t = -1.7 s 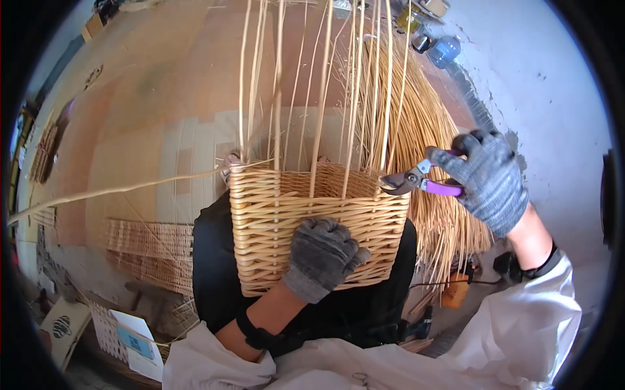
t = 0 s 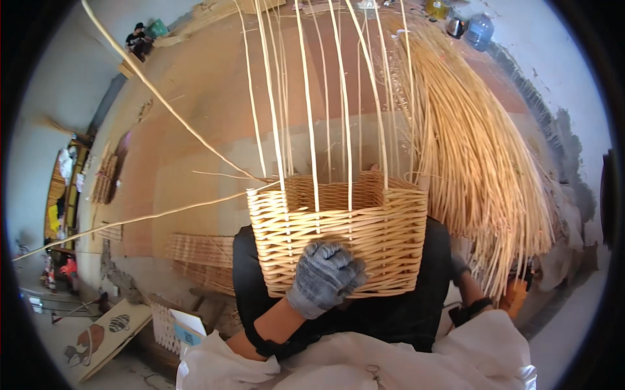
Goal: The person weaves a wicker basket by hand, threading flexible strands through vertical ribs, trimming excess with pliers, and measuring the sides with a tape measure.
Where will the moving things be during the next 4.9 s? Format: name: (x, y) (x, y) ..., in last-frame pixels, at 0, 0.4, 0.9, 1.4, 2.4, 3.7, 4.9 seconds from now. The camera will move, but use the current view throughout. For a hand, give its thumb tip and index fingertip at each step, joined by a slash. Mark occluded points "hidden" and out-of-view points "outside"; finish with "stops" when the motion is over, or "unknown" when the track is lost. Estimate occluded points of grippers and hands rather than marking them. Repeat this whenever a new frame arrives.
wicker basket: (338, 239) (339, 240) (333, 240) (335, 240) (316, 235) (343, 244) (414, 193)
purple-handled cutting pliers: hidden (475, 215) (300, 190) (314, 174) hidden hidden hidden
left hand: (357, 275)/(356, 264) (286, 237)/(263, 216) (290, 245)/(266, 223) (289, 242)/(268, 225) (361, 177)/(354, 175) (247, 208)/(256, 197) (253, 314)/(256, 311)
right hand: (442, 253)/(438, 255) (468, 224)/(479, 197) (310, 161)/(292, 158) (339, 155)/(327, 143) (410, 304)/(420, 299) (433, 237)/(442, 226) (504, 165)/(503, 169)

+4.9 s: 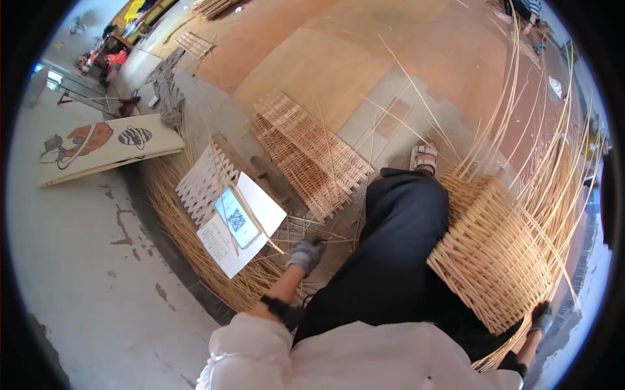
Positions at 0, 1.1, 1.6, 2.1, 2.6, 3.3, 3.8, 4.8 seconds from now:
wicker basket: (490, 252) (505, 259) (506, 250) (504, 249) (505, 250) (500, 256) (487, 253) (497, 256)
loose wicker strand: hidden (572, 304) (560, 265) (540, 237) (536, 231) (539, 248) (554, 222) hidden
left hand: (320, 237)/(319, 235) (464, 176)/(468, 167) (472, 162)/(474, 164) (477, 170)/(478, 169) (478, 168)/(477, 172) (494, 193)/(503, 182) (490, 203)/(494, 194) (518, 248)/(525, 229)
right hand: (547, 298)/(544, 299) (545, 261)/(533, 250) (537, 234)/(533, 227) (524, 220)/(511, 211) (521, 214)/(509, 207) (523, 230)/(514, 222) (536, 147)/(539, 138) (561, 268)/(561, 259)

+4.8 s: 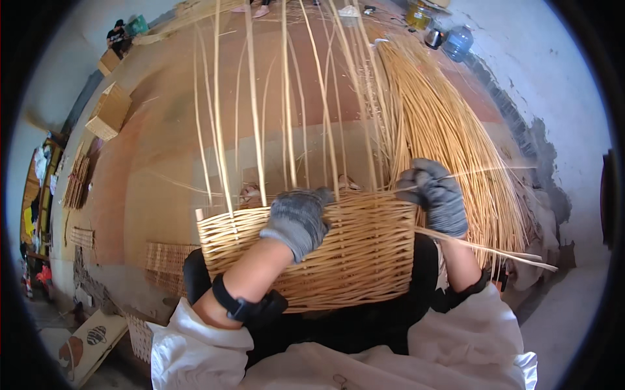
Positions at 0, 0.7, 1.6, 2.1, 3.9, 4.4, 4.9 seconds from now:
wicker basket: (312, 252) (310, 245) (306, 256) (303, 255) (403, 200) (382, 198) (328, 240)
loose wicker strand: hidden hidden hidden hidden hidden (178, 336) (246, 256)
left hand: (333, 220)/(329, 194) (377, 223)/(374, 185) (291, 233)/(282, 207) (314, 239)/(292, 201) (230, 285)/(213, 264) (217, 353)/(226, 346) (225, 340)/(228, 324)
right hand: (419, 172)/(411, 163) (419, 189)/(413, 192) (372, 188)/(363, 187) (293, 116)/(284, 100) (493, 203)/(484, 204) (459, 224)/(455, 217) (420, 240)/(413, 220)

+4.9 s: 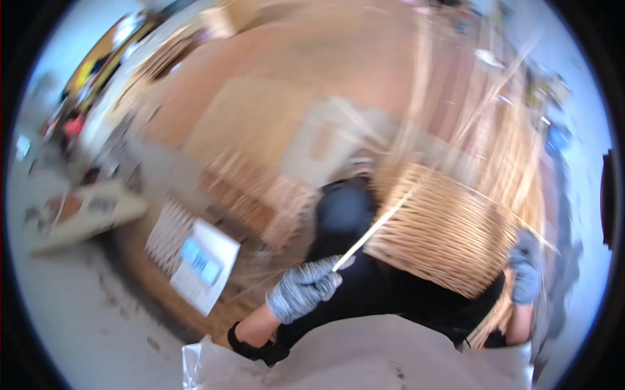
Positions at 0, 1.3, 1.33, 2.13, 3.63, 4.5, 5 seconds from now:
wicker basket: (444, 229) (461, 210) (460, 210) (458, 212) (452, 225) (453, 224) (441, 227)
loose wicker strand: (400, 205) (476, 222) (469, 226) (486, 223) hidden hidden hidden
left hand: (337, 278)/(343, 262) (405, 172)/(404, 169) (404, 172)/(403, 169) (402, 178)/(400, 168) (460, 226)/(467, 189) (458, 215)/(459, 180) (485, 228)/(488, 200)
right hand: (511, 258)/(511, 243) (469, 222)/(467, 199) (466, 226)/(465, 200) (475, 203)/(465, 204) (487, 175)/(491, 161) (492, 153)/(497, 138) (521, 199)/(528, 184)

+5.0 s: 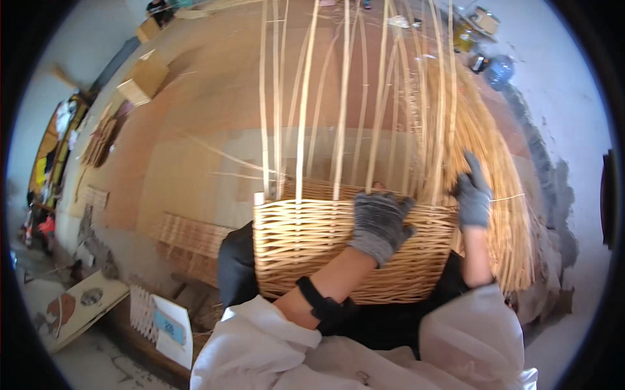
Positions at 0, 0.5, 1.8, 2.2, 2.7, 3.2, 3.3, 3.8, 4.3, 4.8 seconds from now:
wicker basket: (352, 249) (352, 251) (327, 240) (336, 230) (359, 252) (357, 245) (348, 234) (348, 233) (351, 228) (351, 235)
blue and white tape measure: hidden hidden hidden hidden (407, 309) (432, 283) (432, 274) (436, 270) (345, 286) (321, 329)
left hand: (414, 230)/(411, 196) (297, 176)/(289, 178) (222, 181)/(237, 179) (226, 179)/(241, 179) (393, 314)/(395, 295) (351, 189)/(339, 158) (337, 196)/(335, 164) (357, 210)/(348, 181) (321, 186)/(318, 165) (331, 185)/(326, 170)
right hand: (460, 174)/(466, 153) (368, 209)/(377, 198) (385, 297)/(386, 295) (415, 311)/(414, 305) (424, 278)/(399, 291) (444, 249)/(438, 250) (441, 246)/(438, 242) (448, 246)/(442, 248) (337, 248)/(330, 267) (325, 304)/(320, 295)

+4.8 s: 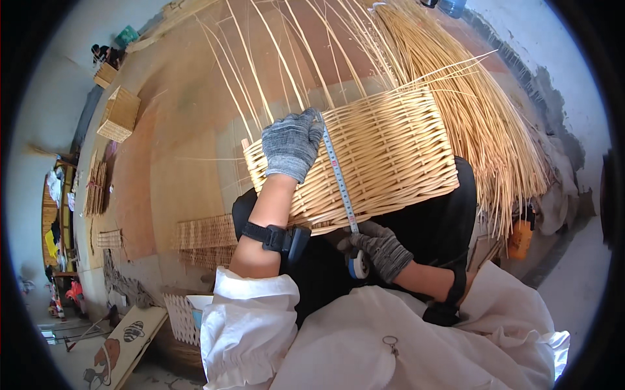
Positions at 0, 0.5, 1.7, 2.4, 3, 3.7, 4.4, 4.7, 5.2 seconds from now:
blue and white tape measure: (358, 265) (355, 270) (341, 277) (364, 263) (398, 253) (382, 259) (432, 237) (427, 244) (410, 253)
left hand: (319, 123)/(311, 114) (317, 129)/(314, 118) (296, 130)/(297, 122) (300, 121)/(299, 104) (348, 87)/(331, 101) (338, 115)/(338, 101) (380, 99)/(374, 86) (369, 87)/(358, 83) (368, 106)/(367, 96)
right hand: (354, 238)/(346, 232) (348, 247)/(336, 239) (331, 249)/(321, 241) (352, 235)/(344, 236) (390, 225)/(381, 227) (374, 229)/(367, 227) (428, 203)/(421, 204) (415, 211)/(407, 216) (403, 223)/(394, 219)

